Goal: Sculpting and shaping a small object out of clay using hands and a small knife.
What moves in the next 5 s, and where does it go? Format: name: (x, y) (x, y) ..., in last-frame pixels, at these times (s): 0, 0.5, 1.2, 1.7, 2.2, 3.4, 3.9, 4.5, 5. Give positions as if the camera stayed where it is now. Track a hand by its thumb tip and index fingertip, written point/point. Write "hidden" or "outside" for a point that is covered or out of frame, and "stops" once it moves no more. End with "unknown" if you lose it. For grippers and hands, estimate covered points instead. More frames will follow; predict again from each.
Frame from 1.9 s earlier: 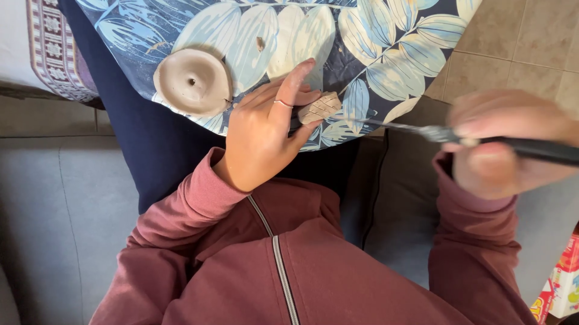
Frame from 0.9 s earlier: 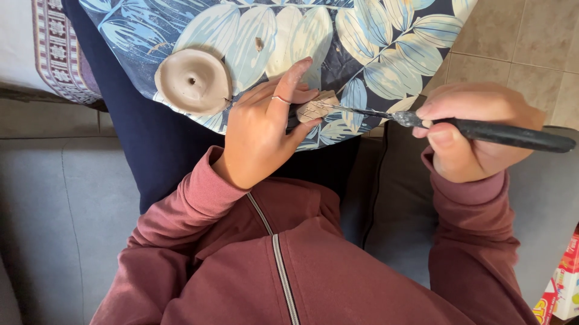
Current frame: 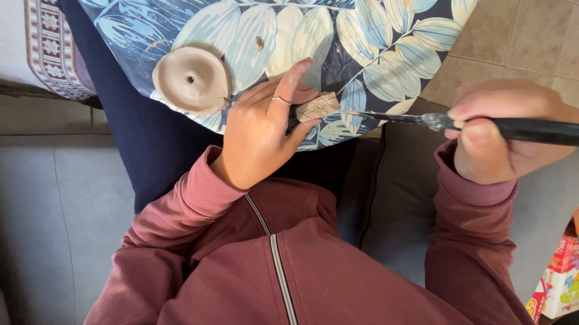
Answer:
black-handled knife: (461, 124) (461, 118) (454, 110) (496, 74) (424, 32) (386, 24) stops
small lump of clay: (318, 107) (316, 107) (317, 107) (326, 102) (323, 112) (319, 116) (324, 118) (316, 109) (318, 103)
left hand: (316, 121)/(307, 60) (314, 121)/(304, 62) (316, 119)/(304, 60) (314, 106)/(323, 81) (322, 125)/(315, 98) (312, 117)/(301, 115) (304, 112)/(301, 122) (295, 109)/(298, 113) (302, 112)/(299, 118)
right hand: (474, 122)/(468, 112) (474, 113)/(467, 102) (472, 107)/(467, 91) (549, 89)/(553, 48) (413, 44)/(411, 42) (321, 124)/(334, 125) (341, 102)/(350, 124) (360, 71)/(361, 98) (316, 113)/(352, 122)

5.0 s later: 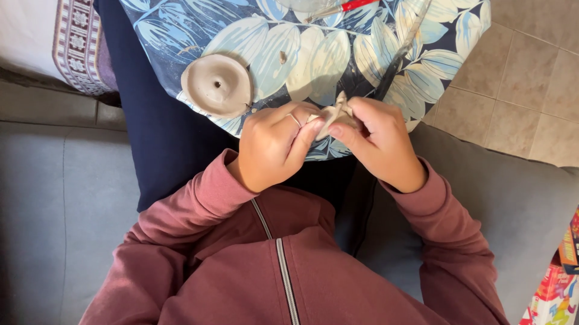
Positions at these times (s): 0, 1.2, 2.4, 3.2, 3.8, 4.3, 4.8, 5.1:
small lump of clay: (333, 117) (335, 128) (325, 136) (331, 118) (326, 124) (318, 127) (318, 134) (352, 112)
left hand: (320, 125)/(315, 130) (320, 135)/(302, 146) (318, 124)/(313, 136) (330, 137)/(313, 133) (324, 147)/(306, 135) (329, 137)/(307, 133) (331, 137)/(298, 147) (337, 139)/(329, 65)
right hand: (330, 126)/(362, 138) (326, 174)/(337, 128) (372, 108)/(364, 133) (337, 128)/(326, 97) (321, 153)/(321, 99) (313, 134)/(309, 95) (323, 122)/(310, 108) (348, 100)/(342, 73)

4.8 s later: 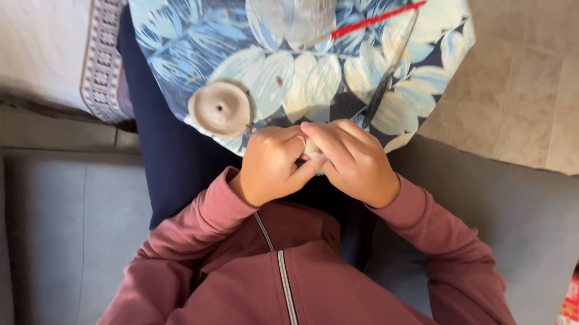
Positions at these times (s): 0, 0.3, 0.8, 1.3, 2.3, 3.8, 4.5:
small lump of clay: (313, 149) (341, 128) (343, 134) (359, 126) (399, 107) (330, 110) (323, 128)
left hand: (325, 152)/(296, 162) (328, 153)/(319, 87) (340, 101)/(358, 98) (342, 112)/(337, 164) (336, 88)/(375, 57) (324, 83)/(338, 77) (312, 84)/(350, 70)
right hand: (317, 138)/(304, 125) (338, 118)/(330, 94) (335, 175)/(357, 115) (385, 202)/(407, 153) (407, 104)/(428, 72) (371, 133)/(337, 102) (310, 163)/(322, 117)

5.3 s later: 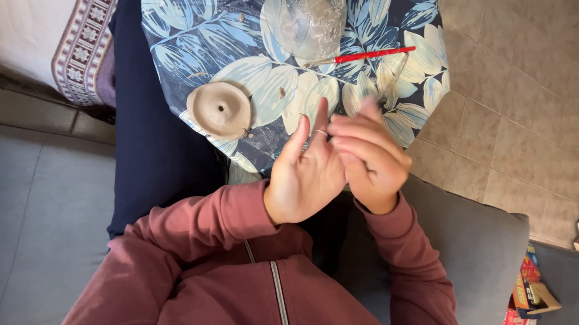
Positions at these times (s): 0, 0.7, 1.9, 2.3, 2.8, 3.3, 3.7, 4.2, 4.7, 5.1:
small lump of clay: hidden hidden (334, 163) hidden hidden hidden hidden (408, 183) (309, 155) (304, 149)
left hand: (303, 121)/(335, 98) (305, 121)/(349, 115) (294, 115)/(316, 83) (297, 114)/(327, 86) (305, 123)/(341, 129) (325, 118)/(304, 164) (310, 99)/(371, 117) (314, 120)/(358, 114) (305, 109)/(312, 139) (295, 103)/(301, 142)
right hand: (338, 144)/(333, 143) (372, 162)/(341, 148) (307, 156)/(313, 127) (364, 159)/(365, 179) (372, 190)/(314, 160) (388, 204)/(340, 182) (324, 164)/(320, 134) (420, 173)/(395, 187) (326, 195)/(312, 176) (312, 198)/(306, 160)

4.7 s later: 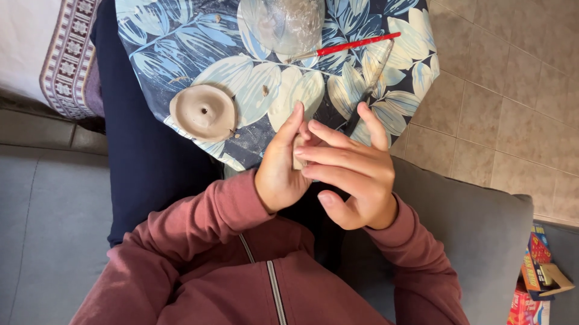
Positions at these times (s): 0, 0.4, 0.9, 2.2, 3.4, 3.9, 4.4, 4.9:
small lump of clay: (300, 153) (294, 147) (311, 181) (306, 172) hidden (316, 155) hidden hidden
tiny clay scrap: (265, 88) (265, 88) (265, 88) (265, 88) (265, 88) (265, 88) (265, 88) (285, 99)
left hand: (292, 107)/(302, 137) (282, 101)/(290, 141) (291, 120)/(324, 98) (306, 114)/(306, 158) (314, 123)/(359, 123) (303, 115)/(329, 139) (359, 217)/(316, 237) (361, 214)/(325, 231)
right hand: (316, 193)/(302, 175) (303, 197)/(295, 159) (285, 177)/(288, 151) (359, 170)/(326, 177) (394, 163)/(366, 172) (343, 169)/(324, 156) (287, 118)/(283, 98) (292, 107)/(296, 105)

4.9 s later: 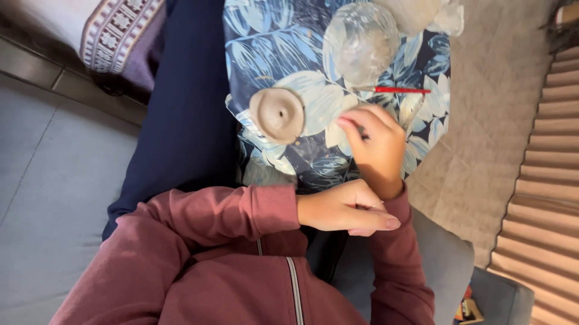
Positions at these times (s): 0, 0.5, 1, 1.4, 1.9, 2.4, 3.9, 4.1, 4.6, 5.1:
tiny clay scrap: (333, 111) (347, 123) (360, 135) hidden hidden hidden hidden hidden hidden hidden
left hand: (394, 225)/(352, 235) (388, 215)/(356, 224) (387, 219)/(352, 226) (387, 222)/(352, 226) (389, 218)/(353, 223) (390, 223)/(352, 227) (373, 266)/(336, 256) (373, 271)/(339, 262) (371, 265)/(339, 255) (377, 264)/(336, 253)
right hand: (336, 117)/(339, 117) (359, 128)/(358, 126) (358, 134)/(355, 134) (340, 134)/(354, 127) (345, 132)/(348, 132) (348, 149)/(345, 150) (313, 148)/(308, 128) (309, 137)/(303, 127) (307, 136)/(303, 135) (306, 139)/(297, 127)

